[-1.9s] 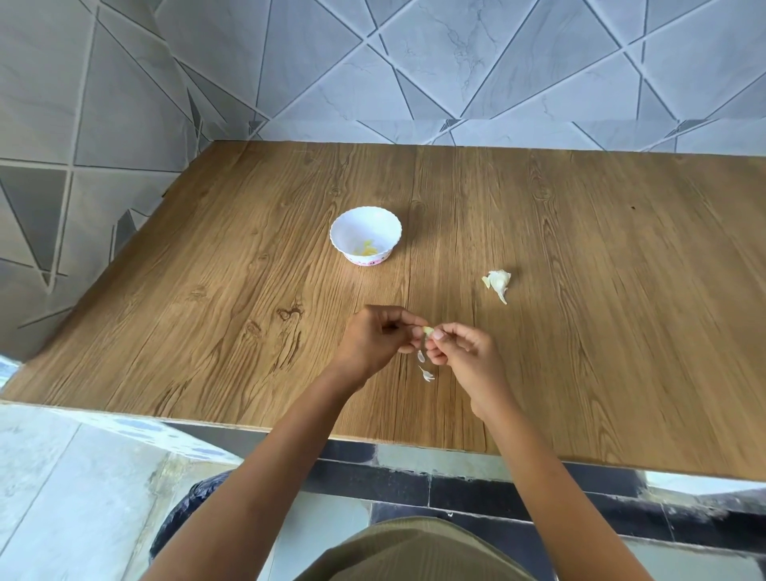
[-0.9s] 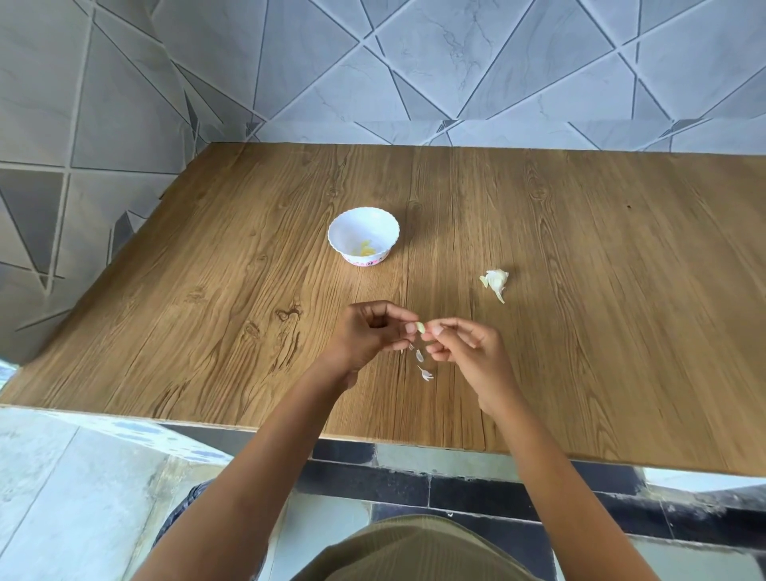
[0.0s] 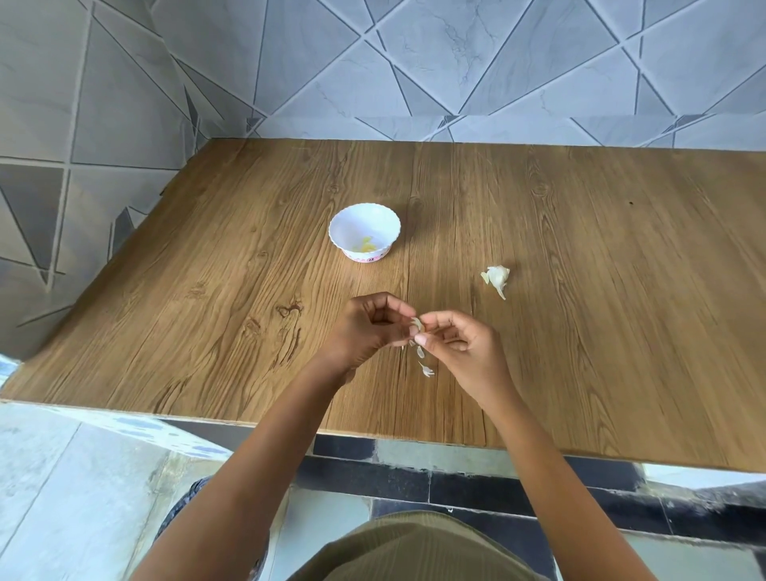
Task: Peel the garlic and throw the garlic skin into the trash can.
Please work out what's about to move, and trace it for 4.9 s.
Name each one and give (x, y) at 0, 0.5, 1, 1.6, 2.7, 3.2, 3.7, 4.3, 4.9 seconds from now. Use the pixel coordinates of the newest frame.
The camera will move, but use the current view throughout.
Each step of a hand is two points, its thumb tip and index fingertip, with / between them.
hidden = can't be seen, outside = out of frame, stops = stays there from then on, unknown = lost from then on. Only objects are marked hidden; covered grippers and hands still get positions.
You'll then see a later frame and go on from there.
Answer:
pale yellow garlic clove: (415, 326) (418, 334) (414, 331) (413, 331) (403, 319) (405, 318) (396, 316) (361, 298) (361, 300)
left hand: (415, 334)/(415, 319) (417, 344)/(421, 320) (410, 333)/(417, 318) (410, 333)/(411, 330) (400, 319)/(404, 322) (403, 320)/(411, 323) (390, 313)/(399, 321) (351, 299)/(359, 291) (410, 360)/(435, 348)
right hand: (416, 338)/(418, 321) (428, 327)/(425, 329) (433, 337)/(424, 324) (414, 332)/(414, 332) (415, 328)/(414, 323) (413, 331)/(415, 330) (429, 328)/(423, 337) (438, 348)/(436, 325) (490, 324)/(481, 304)

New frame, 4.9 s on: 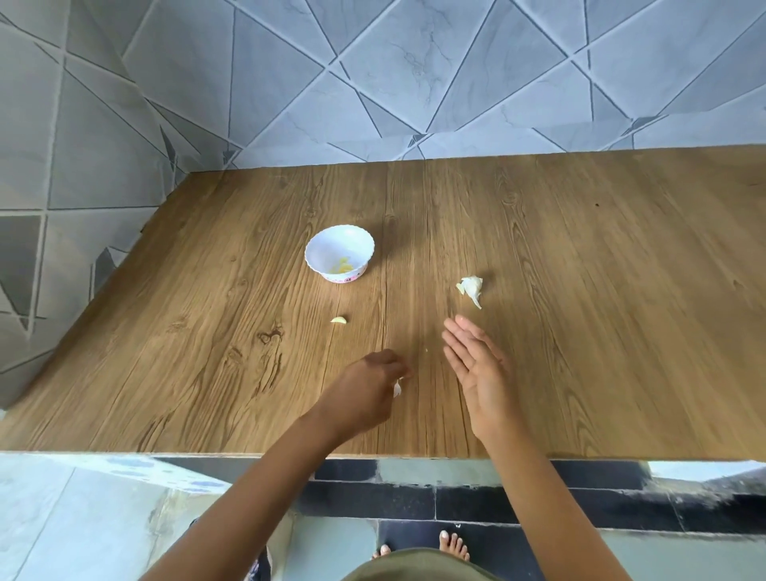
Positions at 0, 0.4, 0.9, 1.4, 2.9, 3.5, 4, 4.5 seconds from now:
papery garlic skin scraps: (396, 388) (397, 380) (441, 360) (456, 367) (480, 366) (472, 367) (455, 368) (445, 366)
left hand: (390, 376)/(414, 362) (394, 378)/(405, 377) (440, 339)/(451, 337) (356, 372)/(388, 354) (396, 353)/(432, 346) (415, 371)/(419, 369) (441, 355)/(463, 349) (415, 335)/(440, 323)
right hand: (463, 334)/(453, 316) (460, 325)/(439, 314) (438, 323)/(417, 312) (459, 324)/(436, 314) (488, 329)/(463, 313) (479, 326)/(454, 313) (462, 327)/(435, 315) (459, 324)/(435, 315)

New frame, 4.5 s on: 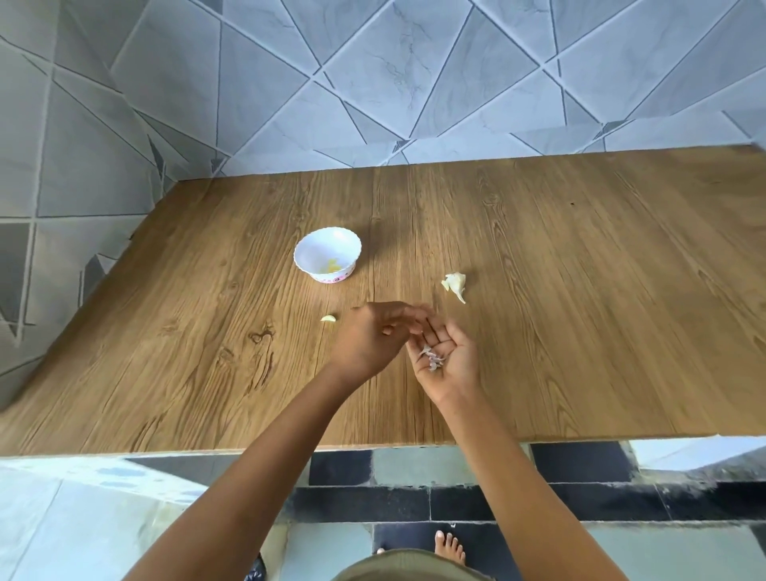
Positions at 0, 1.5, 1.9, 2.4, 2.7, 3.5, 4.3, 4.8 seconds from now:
papery garlic skin scraps: (432, 358) outside (209, 572) hidden hidden hidden hidden hidden
left hand: (402, 327)/(425, 315) outside outside outside/(189, 566) outside outside (208, 443)/(201, 407) (324, 322)/(334, 314)
right hand: (444, 318)/(421, 308) (104, 558)/outside (196, 553)/(185, 575) (201, 550)/(205, 568) (177, 573)/outside (116, 563)/(121, 540) (282, 439)/(305, 389) (388, 318)/(400, 301)

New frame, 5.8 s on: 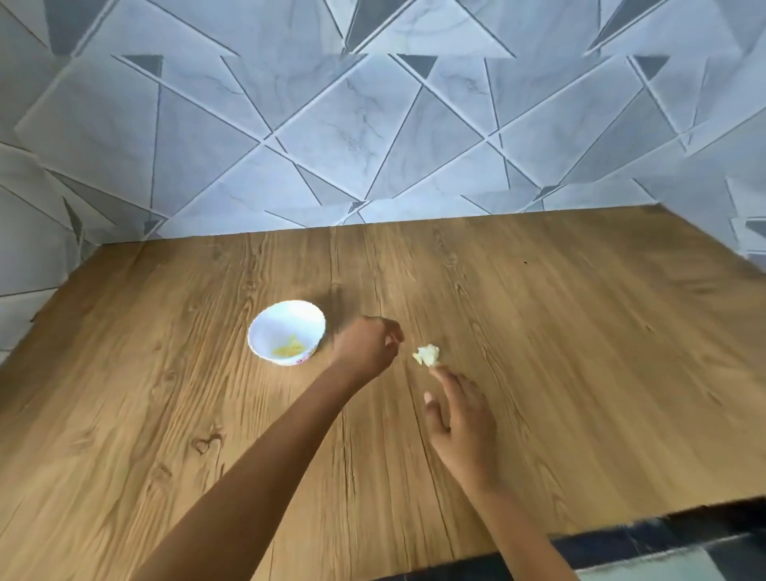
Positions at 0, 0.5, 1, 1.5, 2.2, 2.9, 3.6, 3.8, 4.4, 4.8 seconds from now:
small garlic clove: (418, 358) (412, 360) (350, 439) hidden hidden (358, 446) (346, 433) (347, 441) (353, 446) (356, 443)
left hand: (391, 338)/(400, 335) (405, 361)/(405, 361) (349, 443)/(361, 439) (356, 425)/(361, 418) (347, 453)/(350, 454) (350, 445)/(356, 443) (338, 437)/(343, 442) (339, 443)/(341, 446) (345, 443)/(350, 447) (348, 441)/(353, 449)
right hand: (428, 394)/(430, 368) (433, 393)/(443, 356) (390, 447)/(391, 413) (388, 448)/(392, 416) (390, 447)/(392, 412) (358, 448)/(356, 448) (373, 435)/(363, 442) (355, 445)/(369, 450) (354, 445)/(351, 451) (357, 450)/(350, 451)

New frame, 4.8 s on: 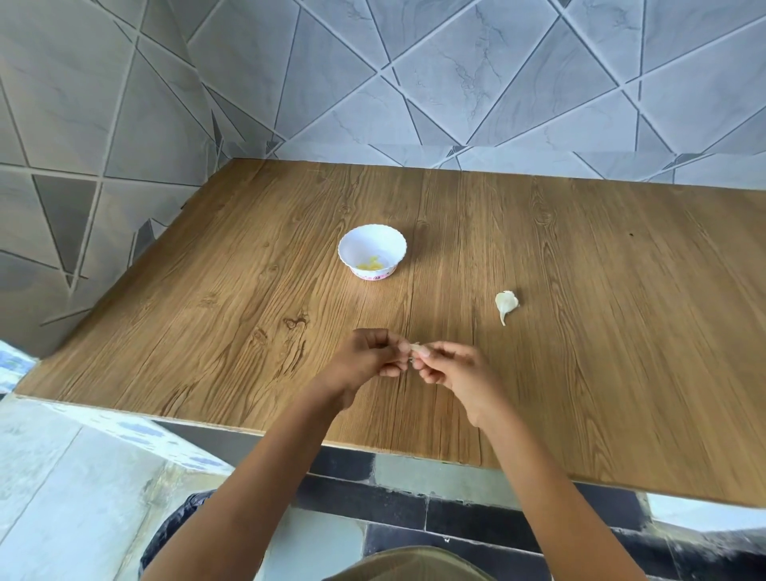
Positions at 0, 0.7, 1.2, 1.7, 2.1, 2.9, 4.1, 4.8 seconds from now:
left hand: (408, 346)/(412, 352) (417, 348)/(416, 359) (416, 345)/(419, 349) (409, 349)/(412, 350) (409, 350)/(416, 356) (409, 351)/(417, 358) (402, 342)/(407, 348) (393, 343)/(396, 351)
right hand: (415, 355)/(408, 354) (427, 348)/(426, 353) (423, 354)/(419, 361) (419, 357)/(418, 353) (422, 361)/(419, 359) (420, 358)/(418, 363) (414, 356)/(413, 348) (418, 356)/(414, 354)

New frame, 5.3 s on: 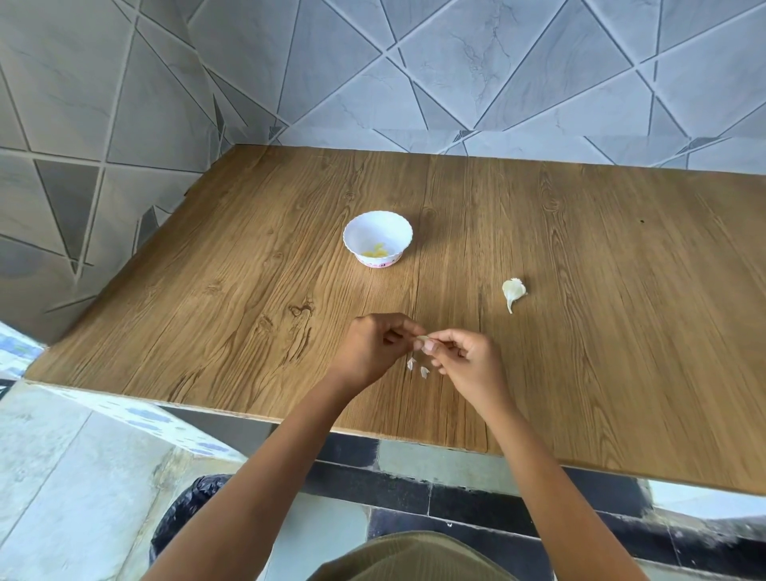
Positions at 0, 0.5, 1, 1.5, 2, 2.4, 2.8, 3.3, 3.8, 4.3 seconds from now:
small garlic clove: (420, 341) (423, 335) (407, 317) hidden hidden hidden hidden hidden hidden hidden
white garlic skin flakes: (418, 368) (418, 368) (418, 368) (418, 368) (418, 368) (418, 368) (422, 365) (444, 360) (469, 355) (483, 357)
left hand: (417, 342)/(423, 332) (416, 336)/(421, 330) (399, 319)/(405, 312) (370, 238)/(379, 238) (362, 260)/(370, 256) (404, 332)/(424, 329) (424, 362)/(434, 356) (424, 359)/(433, 361) (455, 341)/(483, 344) (407, 315)/(423, 315)
right hand: (425, 342)/(423, 339) (431, 339)/(428, 333) (433, 342)/(428, 323) (458, 332)/(471, 328) (455, 338)/(471, 331) (457, 353)/(468, 329) (455, 359)/(468, 333) (462, 348)/(462, 326) (462, 329)/(471, 329) (485, 319)/(458, 309)

